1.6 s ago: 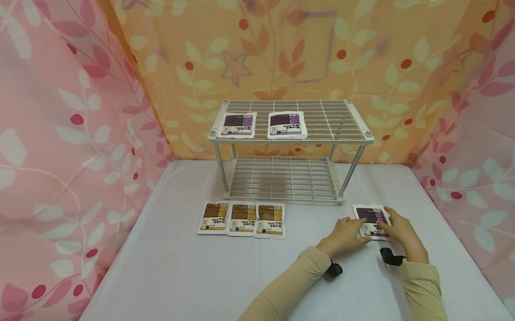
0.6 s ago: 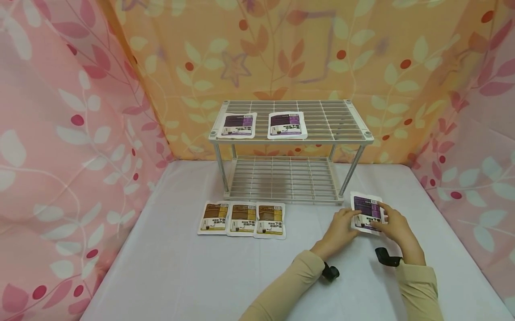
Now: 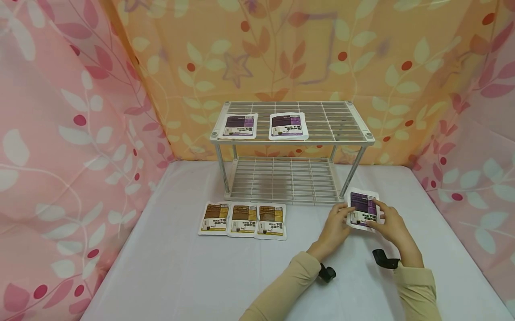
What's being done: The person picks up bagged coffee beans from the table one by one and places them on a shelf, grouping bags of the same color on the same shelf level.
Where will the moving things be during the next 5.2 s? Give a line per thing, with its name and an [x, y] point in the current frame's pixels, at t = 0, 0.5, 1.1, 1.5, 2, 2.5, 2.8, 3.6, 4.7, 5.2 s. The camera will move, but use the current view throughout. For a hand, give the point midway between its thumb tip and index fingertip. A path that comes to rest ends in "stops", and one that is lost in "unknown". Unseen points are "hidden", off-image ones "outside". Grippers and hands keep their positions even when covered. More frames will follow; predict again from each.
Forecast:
purple and white coffee bag: [364, 210] [360, 206] [356, 201] [354, 195] [354, 185] [352, 178] [351, 174] [350, 160] [345, 139] [343, 132]
left hand: [352, 219] [345, 216] [343, 211] [340, 205] [338, 196] [334, 189] [332, 186] [333, 174] [333, 155] [331, 147]
right hand: [371, 212] [370, 212] [367, 206] [363, 201] [363, 193] [363, 190] [359, 190] [357, 182] [358, 154] [358, 146]

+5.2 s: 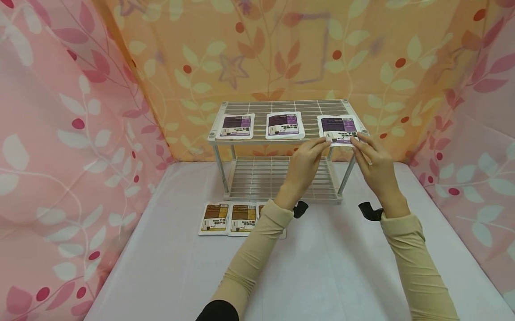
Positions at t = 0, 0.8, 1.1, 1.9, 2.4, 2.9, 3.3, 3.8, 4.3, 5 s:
left hand: [327, 145] [328, 136] [328, 135] [334, 135] [330, 144] [320, 155] [311, 166] [300, 179] [290, 191] [276, 205]
right hand: [353, 143] [355, 134] [354, 132] [352, 133] [350, 140] [341, 153] [325, 163] [308, 178] [297, 189] [287, 205]

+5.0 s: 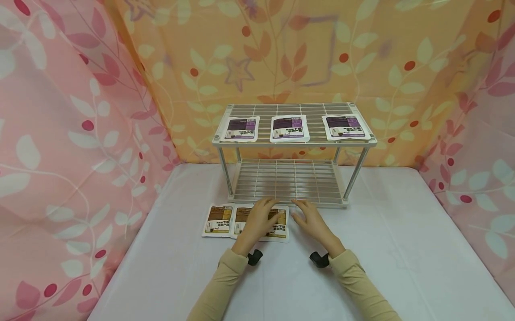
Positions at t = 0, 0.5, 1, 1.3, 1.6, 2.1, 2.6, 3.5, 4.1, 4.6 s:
brown and yellow coffee bag: [274, 224] [274, 224] [275, 223] [276, 222] [278, 220] [285, 213] [294, 207] [307, 198] [315, 193] [320, 189]
left hand: [280, 208] [269, 215] [267, 218] [269, 219] [272, 217] [280, 217] [287, 215] [298, 207] [309, 203] [316, 199]
right hand: [291, 209] [287, 217] [283, 223] [283, 224] [286, 222] [294, 216] [302, 214] [316, 207] [325, 200] [327, 195]

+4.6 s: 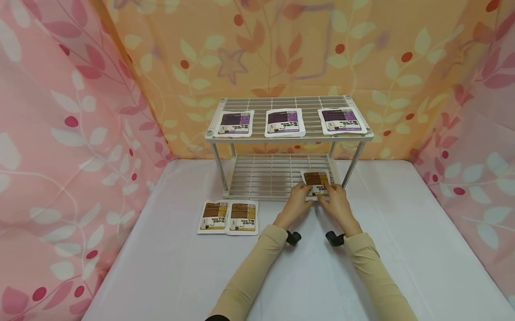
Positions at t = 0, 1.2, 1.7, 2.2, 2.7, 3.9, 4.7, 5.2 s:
left hand: [312, 194] [316, 190] [311, 190] [303, 191] [293, 195] [263, 209] [251, 216] [250, 215]
right hand: [323, 190] [324, 187] [316, 187] [306, 188] [296, 191] [272, 209] [260, 215] [255, 219]

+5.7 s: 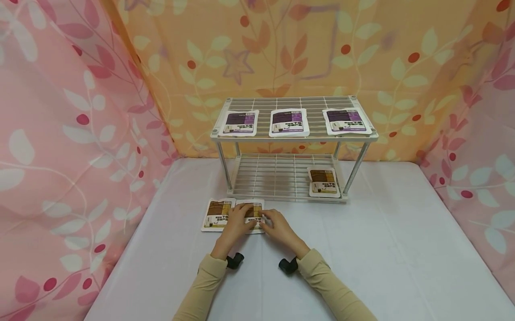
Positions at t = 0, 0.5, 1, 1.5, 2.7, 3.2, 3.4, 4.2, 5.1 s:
brown and yellow coffee bag: [249, 216] [253, 213] [261, 209] [268, 204] [281, 193] [283, 187] [284, 185] stops
left hand: [254, 214] [253, 214] [252, 207] [262, 208] [273, 202] [278, 195] stops
right hand: [259, 219] [261, 219] [268, 217] [274, 213] [287, 204] [291, 197] [292, 195] stops

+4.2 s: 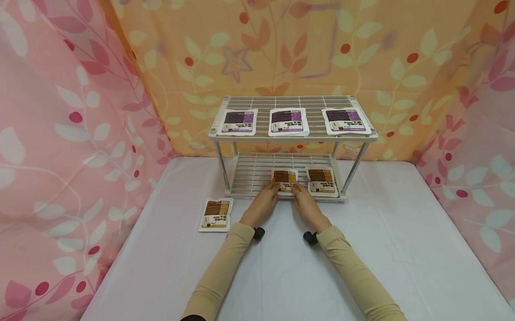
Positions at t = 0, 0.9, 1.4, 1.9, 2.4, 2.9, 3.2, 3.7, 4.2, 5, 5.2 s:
left hand: [278, 190] [278, 193] [272, 198] [262, 204] [249, 208] [234, 210] [223, 209] [211, 212] [210, 214] [215, 218] [216, 219]
right hand: [292, 191] [289, 192] [277, 195] [266, 201] [255, 208] [246, 214] [240, 214] [232, 221] [225, 226] [226, 231] [227, 232]

